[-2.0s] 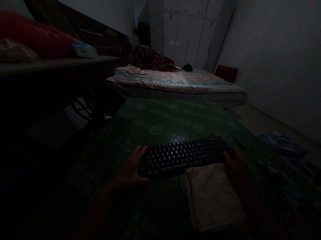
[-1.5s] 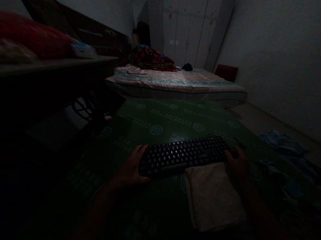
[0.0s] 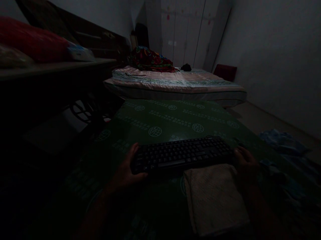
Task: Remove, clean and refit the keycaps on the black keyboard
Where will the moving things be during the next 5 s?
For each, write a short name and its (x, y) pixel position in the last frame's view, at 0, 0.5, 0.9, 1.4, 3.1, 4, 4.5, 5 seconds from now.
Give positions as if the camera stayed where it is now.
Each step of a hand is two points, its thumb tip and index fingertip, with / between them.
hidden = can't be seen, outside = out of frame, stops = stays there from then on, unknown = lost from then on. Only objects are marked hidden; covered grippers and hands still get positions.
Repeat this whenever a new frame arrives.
black keyboard: (184, 154) (183, 154) (183, 154) (182, 153) (174, 146) (174, 147) (172, 149) (172, 150)
left hand: (146, 171)/(137, 143) (143, 172)/(135, 144) (142, 169)/(139, 147) (141, 163)/(136, 147) unknown
right hand: (235, 150)/(236, 148) (237, 152)/(237, 149) (238, 151)/(237, 148) (238, 148)/(238, 146) (222, 125)/(222, 122) (209, 126)/(210, 131) (206, 129)/(208, 134) (206, 131)/(208, 136)

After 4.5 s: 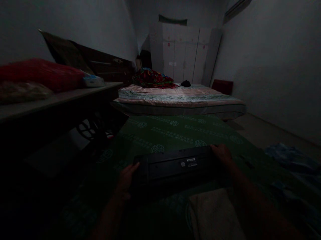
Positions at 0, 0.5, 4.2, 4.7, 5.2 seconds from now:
right hand: (211, 146)/(214, 151) (211, 148)/(214, 153) (179, 168)/(181, 166) (174, 173)/(178, 169) (178, 169)/(180, 168)

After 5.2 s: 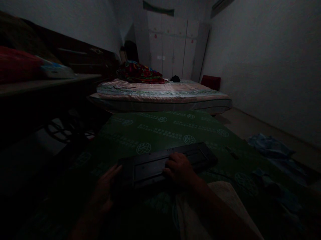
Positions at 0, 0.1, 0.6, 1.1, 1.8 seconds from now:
left hand: (125, 169)/(126, 161) (126, 170)/(126, 160) (126, 173)/(120, 161) (126, 171)/(118, 160) (131, 172)/(126, 163)
right hand: (165, 169)/(167, 167) (170, 163)/(170, 162) (181, 155)/(176, 146) (183, 154)/(182, 148) (185, 155)/(191, 150)

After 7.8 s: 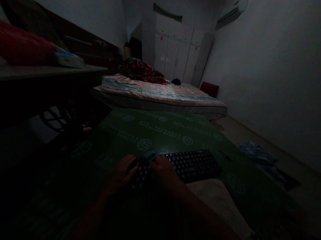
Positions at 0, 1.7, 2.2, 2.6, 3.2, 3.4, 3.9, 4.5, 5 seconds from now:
blue patterned cloth: (151, 158) (207, 154) (199, 155) (190, 154) (164, 159) (143, 165) (132, 165) (134, 167) (163, 162)
left hand: (137, 166)/(137, 158) (138, 168)/(136, 161) (138, 169)/(135, 161) (137, 168)/(136, 163) (132, 165)/(136, 163) (128, 161)/(133, 161) (123, 158)/(131, 161) (125, 157)/(131, 162) (132, 162)/(133, 160)
right hand: (153, 169)/(151, 169) (211, 164)/(206, 164) (197, 163)/(192, 162) (186, 163)/(182, 162) (156, 169)/(154, 170) (137, 178)/(136, 179) (128, 175)/(128, 175) (128, 184)/(129, 184) (164, 172)/(162, 173)

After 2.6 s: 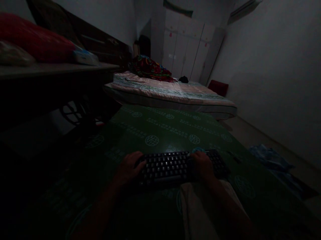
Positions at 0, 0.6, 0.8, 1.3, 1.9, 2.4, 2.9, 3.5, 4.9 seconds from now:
blue patterned cloth: (197, 153) (171, 155) (150, 160) (140, 159) (142, 161) (170, 158) (213, 152) (215, 159) (176, 156)
left hand: (145, 162)/(144, 157) (140, 158)/(144, 157) (137, 154)/(141, 155) (132, 151)/(139, 155) (134, 151)/(139, 156) (140, 156)/(141, 154) (143, 158)/(143, 156) (143, 159)/(142, 156) (143, 161)/(143, 156)
right hand: (193, 160)/(189, 160) (163, 164)/(160, 166) (145, 171)/(144, 172) (136, 168)/(136, 168) (136, 177)/(137, 176) (170, 168)/(168, 169) (216, 161)/(211, 160) (219, 168)/(213, 166) (178, 163)/(173, 165)

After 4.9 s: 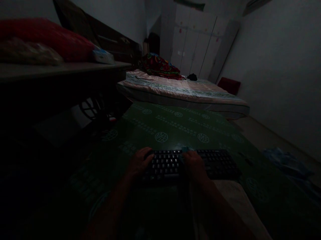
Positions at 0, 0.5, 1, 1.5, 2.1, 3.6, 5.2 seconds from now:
blue patterned cloth: (185, 152) (161, 155) (164, 156) (153, 151) (151, 150) (169, 156) (193, 153)
left hand: (153, 155)/(153, 151) (152, 155)/(153, 151) (151, 155)/(154, 152) (146, 151)/(150, 148) (146, 149)/(148, 147) (149, 154)/(152, 151) (149, 152)/(149, 151)
right hand: (187, 160)/(182, 161) (164, 163)/(160, 164) (162, 168)/(159, 169) (152, 162)/(148, 162) (148, 163)/(145, 163) (170, 162)/(168, 165) (195, 155)/(192, 156)

